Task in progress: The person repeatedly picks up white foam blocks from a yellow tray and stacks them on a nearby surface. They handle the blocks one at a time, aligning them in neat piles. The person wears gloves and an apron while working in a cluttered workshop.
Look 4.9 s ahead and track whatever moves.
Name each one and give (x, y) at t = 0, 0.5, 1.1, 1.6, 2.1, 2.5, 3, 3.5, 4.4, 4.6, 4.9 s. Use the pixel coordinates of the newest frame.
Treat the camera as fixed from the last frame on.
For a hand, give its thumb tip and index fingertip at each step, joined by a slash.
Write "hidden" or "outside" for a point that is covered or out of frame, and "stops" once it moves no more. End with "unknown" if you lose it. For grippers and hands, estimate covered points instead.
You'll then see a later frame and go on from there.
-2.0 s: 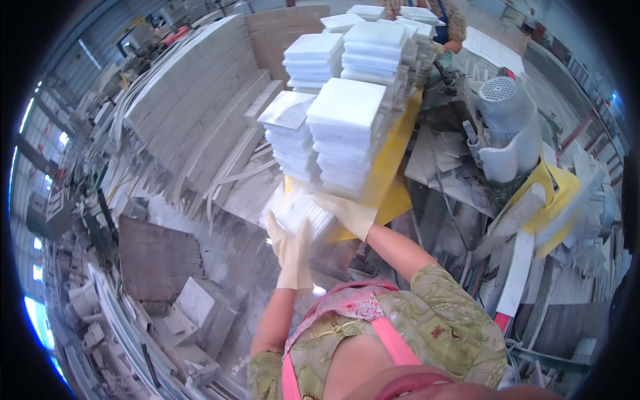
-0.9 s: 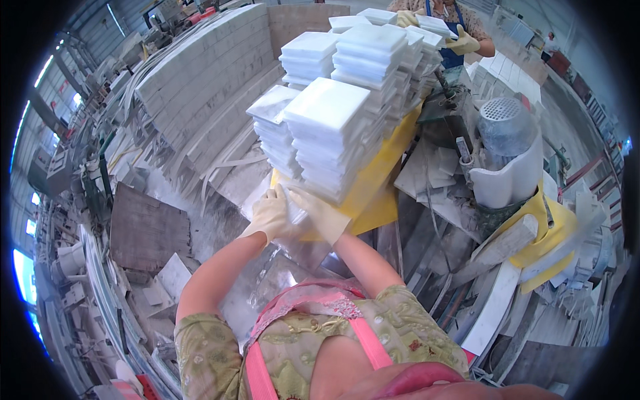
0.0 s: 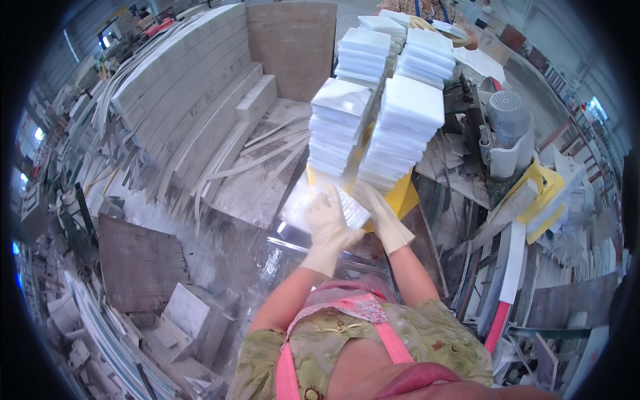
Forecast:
stack of white square tiles: (347, 210) (351, 222) (320, 227) (236, 179) (181, 158) (183, 149) (231, 127) (241, 128) stops
left hand: (359, 229)/(328, 184) (358, 245)/(337, 193) (321, 245)/(313, 193) (237, 195)/(233, 153) (175, 171)/(178, 137) (176, 163)/(182, 133) (225, 137)/(238, 118) (234, 132)/(249, 120) (214, 116)/(215, 111) stops
right hand: (365, 189)/(355, 182) (365, 206)/(353, 204) (341, 205)/(328, 195) (260, 170)/(259, 167) (203, 157)/(199, 158) (199, 141)/(195, 149) (244, 124)/(240, 129) (253, 125)/(249, 130) (252, 119)/(256, 123) stops

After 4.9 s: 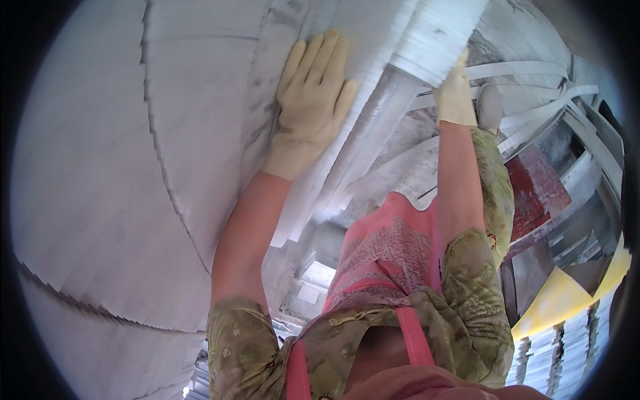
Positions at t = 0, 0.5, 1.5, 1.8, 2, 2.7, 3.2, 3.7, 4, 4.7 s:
left hand: (353, 82)/(343, 41) (352, 79)/(342, 41) (352, 78)/(342, 39) (351, 76)/(343, 39) (352, 76)/(343, 39) (352, 76)/(341, 39) (345, 82)/(331, 44) (334, 66)/(328, 31) (326, 156)/(315, 124) (314, 219)/(311, 222)
right hand: (446, 40)/(450, 30) (450, 53)/(459, 34) (449, 44)/(451, 32) (403, 61)/(404, 43) (401, 54)/(404, 33) (452, 82)/(452, 79) (457, 58)/(452, 56) (531, 146)/(532, 133) (441, 256)/(442, 256) (436, 281)/(428, 279)

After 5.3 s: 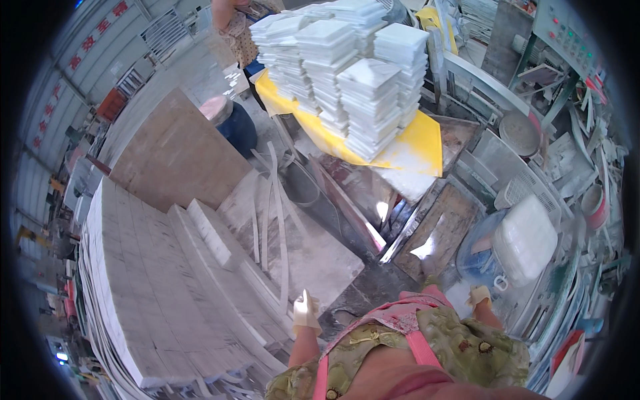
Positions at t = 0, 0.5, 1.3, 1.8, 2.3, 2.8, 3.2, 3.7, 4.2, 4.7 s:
stack of white square tiles: hidden hidden (525, 110) (526, 116) (514, 104) (511, 92) (431, 125) (414, 159) (405, 165) (390, 165)
left hand: (304, 289)/(314, 299) (366, 264)/(370, 274) (450, 137)/(453, 144) (473, 93)/(473, 100) (468, 97)/(464, 104) (458, 127)/(455, 133) (434, 139)/(419, 149) (417, 156)/(397, 171) (406, 168)/(393, 188) (391, 167)/(375, 182)
right hand: (468, 282)/(468, 290) (471, 206)/(467, 214) (520, 136)/(525, 127) (523, 130)/(523, 110) (511, 115)/(509, 95) (509, 93)/(509, 89) (433, 129)/(423, 132) (414, 141)/(407, 150) (402, 142)/(401, 149) (512, 107)/(506, 94)

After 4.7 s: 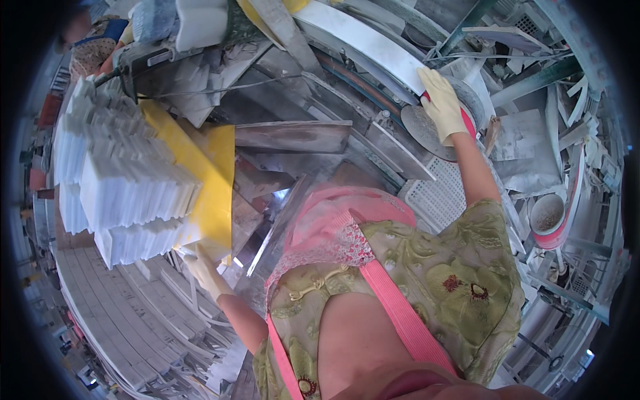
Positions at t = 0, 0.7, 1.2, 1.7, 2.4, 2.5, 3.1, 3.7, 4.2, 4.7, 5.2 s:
stack of white square tiles: (186, 252) (188, 254) (193, 251) (192, 246) (197, 244) (195, 243) (186, 255) (191, 255) (187, 251) (192, 244) (198, 232)
small bunch of white square tiles: (425, 82) (397, 67) (389, 57) (342, 56) (206, 240) (206, 240) hidden hidden hidden hidden hidden
small bunch of white square tiles: hidden hidden hidden hidden hidden hidden (380, 54) (366, 42) (350, 29) (246, 142) (224, 227)
left hand: (195, 242)/(191, 251) (195, 250)/(188, 256) (199, 244)/(193, 251) (201, 236)/(196, 243) (193, 237)/(202, 239) (193, 236)/(201, 238) (192, 248)/(188, 251) (195, 255)/(191, 261) (202, 249)/(192, 256) (205, 232)/(209, 238) (204, 216)/(205, 231)
right hand: (422, 95)/(416, 71) (410, 79)/(391, 54) (396, 73)/(382, 43) (343, 62)/(347, 64) (205, 259)/(196, 236) (205, 258)/(195, 237) (373, 61)/(360, 45) (367, 49)/(358, 32) (356, 40)/(341, 26) (260, 130)/(243, 126) (211, 220)/(206, 214)

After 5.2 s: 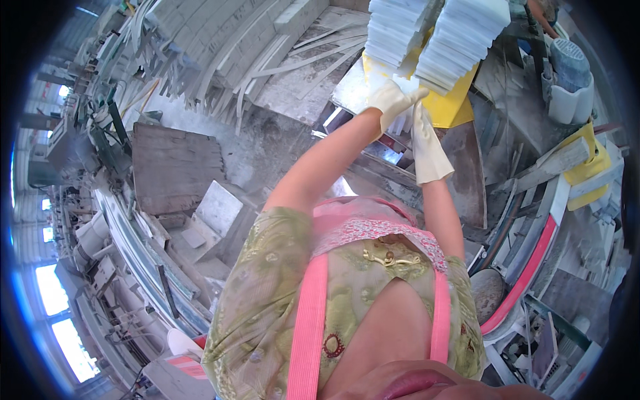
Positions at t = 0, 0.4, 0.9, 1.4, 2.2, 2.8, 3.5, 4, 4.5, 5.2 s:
stack of white square tiles: (403, 90) (389, 83) (370, 77) (378, 87) (381, 78) (389, 77) (376, 80) (382, 84) (395, 86) (399, 98)
small bunch of white square tiles: hidden hidden (557, 192) (553, 188) (528, 252) (527, 251) (535, 234) (535, 229) (503, 157) (408, 123)
left hand: (425, 100)/(394, 94) (404, 101)/(382, 85) (381, 97)/(362, 76) (395, 102)/(367, 82) (394, 93)/(384, 77) (403, 94)/(383, 75) (390, 98)/(364, 75) (395, 98)/(374, 80) (412, 101)/(395, 91) (417, 108)/(385, 92)
right hand: (414, 104)/(410, 95) (517, 180)/(514, 174) (554, 194)/(560, 198) (548, 183)/(559, 190) (538, 248)/(550, 243) (521, 259)/(539, 249) (526, 247)/(546, 230) (536, 238)/(546, 227) (520, 161)/(511, 152) (395, 124)/(415, 105)

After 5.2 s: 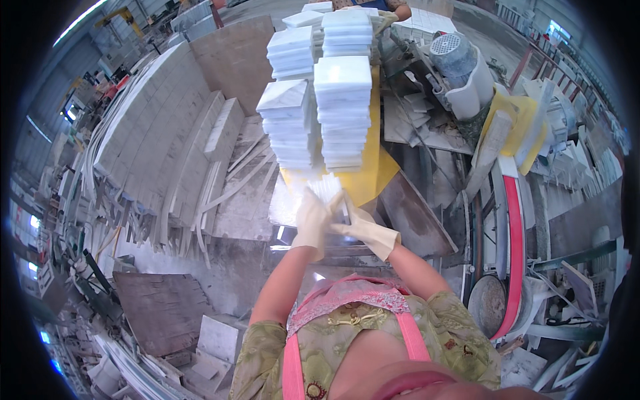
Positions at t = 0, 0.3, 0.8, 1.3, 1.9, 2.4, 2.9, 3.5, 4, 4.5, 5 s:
stack of white square tiles: (324, 193) (320, 193) (317, 193) (321, 192) (323, 198) (325, 199) (325, 194) (319, 190) (308, 189) (307, 191) (317, 186)
white square tile: (508, 167) (508, 167) (508, 167) (508, 167) (508, 167) (508, 167) (508, 167) (508, 167) (508, 181) (512, 206) (514, 221)
left hand: (341, 195)/(311, 193) (340, 193)/(307, 201) (341, 204)/(303, 196) (327, 219)/(308, 176) (316, 207)/(294, 201) (315, 209)/(302, 196) (331, 214)/(301, 169) (328, 209)/(303, 189) (321, 211)/(294, 193) (321, 211)/(293, 194) (326, 200)/(303, 187)
right hand: (329, 218)/(340, 190) (338, 222)/(343, 202) (335, 223)/(335, 213) (332, 189)/(327, 177) (333, 185)/(328, 175) (337, 191)/(334, 170) (340, 190)/(331, 175) (402, 191)/(397, 180) (496, 174)/(509, 173) (499, 190)/(509, 184) (510, 240)/(517, 220)

